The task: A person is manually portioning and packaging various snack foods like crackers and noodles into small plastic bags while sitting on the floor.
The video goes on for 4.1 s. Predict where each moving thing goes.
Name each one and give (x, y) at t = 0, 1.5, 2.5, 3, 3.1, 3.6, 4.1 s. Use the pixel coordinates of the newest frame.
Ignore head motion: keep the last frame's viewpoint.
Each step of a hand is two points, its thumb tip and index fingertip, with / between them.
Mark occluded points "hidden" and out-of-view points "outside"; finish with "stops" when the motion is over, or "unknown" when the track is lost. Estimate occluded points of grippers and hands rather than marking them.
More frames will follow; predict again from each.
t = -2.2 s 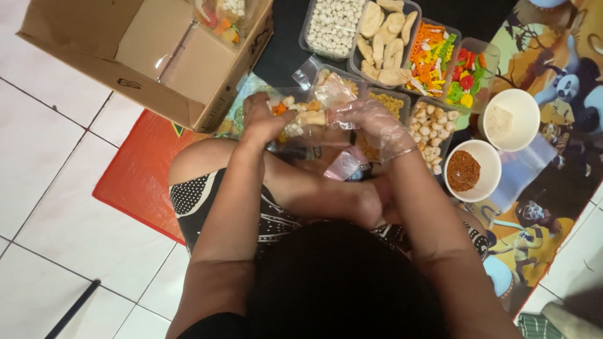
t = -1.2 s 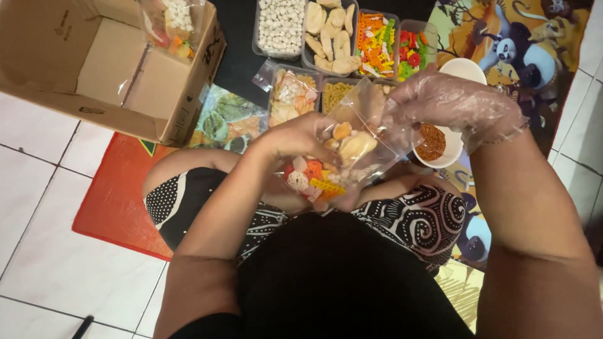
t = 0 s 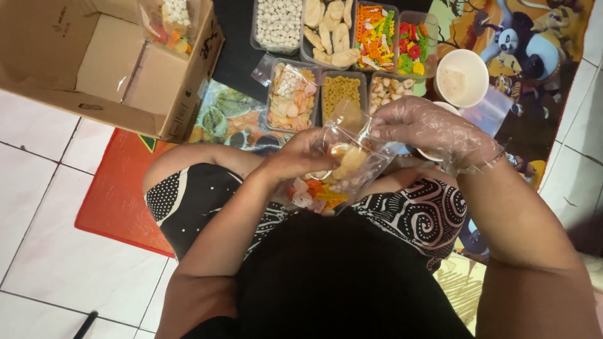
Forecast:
left hand: (344, 168)/(342, 145) (342, 188)/(346, 156) (344, 188)/(347, 158) (340, 190)/(350, 156) (341, 192)/(349, 158) (337, 188)/(348, 156) (341, 192)/(350, 160)
right hand: (374, 141)/(371, 145) (358, 150)/(365, 156) (375, 162)/(367, 159) (371, 167)/(366, 159) (375, 171)/(369, 166) (382, 163)/(376, 151) (379, 174)/(364, 165)

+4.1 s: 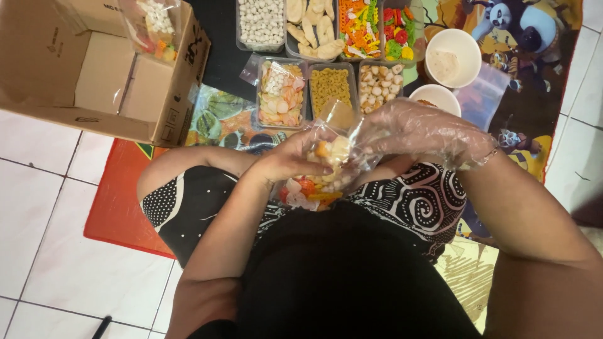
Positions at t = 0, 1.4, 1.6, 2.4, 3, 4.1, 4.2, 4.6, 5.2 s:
clear bag of mixed snacks: (326, 162) (325, 164) (325, 164) (324, 164) (326, 169) (306, 140) (299, 129) (285, 108) (263, 98)
left hand: (332, 176)/(338, 144) (330, 175)/(339, 147) (328, 175)/(338, 146) (331, 174)/(339, 147) (334, 179)/(344, 151) (315, 147)/(315, 114) (306, 137)/(305, 105) (290, 122)/(294, 90) (266, 103)/(268, 85)
right hand: (366, 154)/(351, 148) (371, 159)/(364, 159) (371, 158)/(361, 155) (373, 152)/(359, 143) (374, 175)/(355, 178) (336, 121)/(327, 107) (331, 105)/(329, 86) (317, 110)/(312, 85) (285, 109)/(284, 103)

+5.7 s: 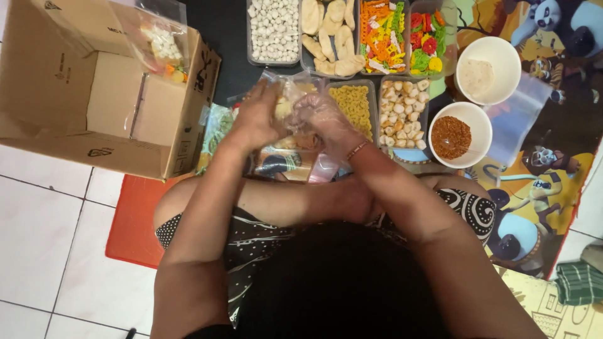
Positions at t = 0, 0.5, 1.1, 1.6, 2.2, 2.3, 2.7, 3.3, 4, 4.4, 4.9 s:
clear bag of mixed snacks: (280, 108) (272, 106) (282, 121) stops
stack of small plastic bags: (324, 168) (324, 168) (324, 168) (333, 162) (356, 178) (358, 178) (358, 175) (350, 201) (353, 212) (350, 212) (335, 192)
left hand: (291, 137)/(281, 85) (291, 136)/(286, 104) (313, 176)/(305, 165) (322, 173)/(317, 162) (350, 185)/(354, 166) (351, 188)/(354, 169) (345, 187)/(349, 167) (353, 197)/(360, 159) (351, 188)/(354, 189) (352, 187)/(355, 187) (334, 166)/(337, 167)
right hand: (294, 113)/(291, 111) (353, 103)/(360, 91) (403, 127)/(400, 130) (394, 135)/(390, 136) (374, 159)/(379, 154) (377, 159)/(381, 157) (387, 154)/(387, 149) (366, 174)/(366, 171) (371, 192)/(374, 194) (367, 188)/(365, 189) (407, 143)/(402, 155)

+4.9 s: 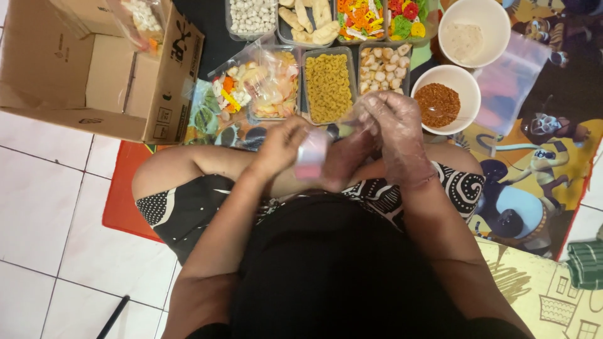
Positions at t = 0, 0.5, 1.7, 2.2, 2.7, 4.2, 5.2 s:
stack of small plastic bags: (311, 155) (316, 142) hidden hidden hidden hidden hidden
small clear plastic bag: (355, 117) (357, 134) (334, 149) (335, 149) (329, 149) (329, 143) (331, 140)
left hand: (308, 130)/(312, 130) (308, 123)/(311, 122) (337, 125)/(332, 135) (338, 129)/(333, 129) (336, 134)/(334, 134) (335, 130)/(332, 129) (330, 140)/(321, 145)
right hand: (366, 94)/(363, 108) (352, 111)/(359, 126) (338, 137)/(343, 144) (337, 134)/(339, 132) (339, 138)/(345, 141) (331, 135)/(332, 138) (332, 137)/(333, 137)

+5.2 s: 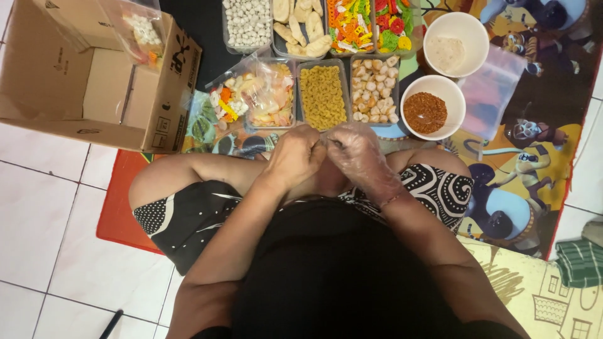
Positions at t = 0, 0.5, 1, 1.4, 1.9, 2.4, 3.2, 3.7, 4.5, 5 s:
small clear plastic bag: (324, 145) (327, 148) (320, 147) (317, 148) (302, 139) (306, 138) (308, 139) (309, 136) (352, 130) (350, 133)
left hand: (323, 146)/(315, 150) (334, 153)/(325, 155) (324, 165)/(319, 143) (323, 163)/(315, 152) (310, 148)/(305, 140) (314, 144)/(310, 139) (317, 146)/(311, 140) (321, 143)/(311, 139) (360, 133)/(358, 126) (357, 137)/(355, 130)
right hand: (324, 142)/(325, 142) (331, 150)/(330, 148) (318, 154)/(324, 150) (316, 150)/(319, 145) (371, 109)/(374, 110) (349, 123)/(361, 122) (348, 121)/(347, 122) (348, 116)/(349, 116) (485, 83)/(498, 76) (462, 78)/(463, 84)

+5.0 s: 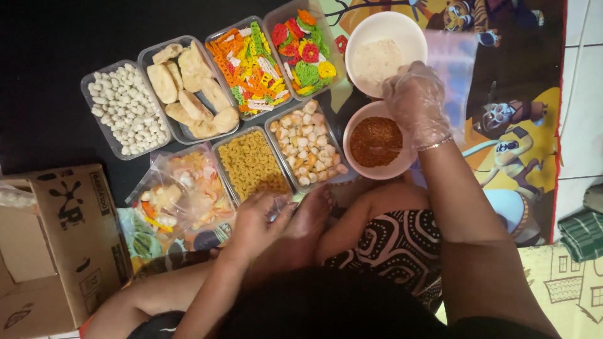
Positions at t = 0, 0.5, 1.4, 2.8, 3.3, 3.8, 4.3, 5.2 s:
small clear plastic bag: (281, 207) (281, 205) (300, 196) (312, 194) (369, 100) (392, 99) (393, 95) (347, 107)
clear plastic spoon: hidden (399, 68) (386, 66) (386, 75) (400, 77) (411, 89) (411, 86) hidden
left hand: (290, 208)/(286, 199) (290, 207)/(283, 199) (307, 192)/(306, 185) (320, 186)/(318, 180) (368, 108)/(357, 109) (383, 105)/(375, 99) (394, 106)/(387, 94) (369, 113)/(361, 93)
right hand: (390, 83)/(393, 87) (408, 73)/(411, 76) (406, 67)/(396, 62) (406, 76)/(397, 69) (432, 75)/(430, 72) (437, 90)/(430, 85) (426, 82)/(421, 80) (413, 95)/(423, 92)

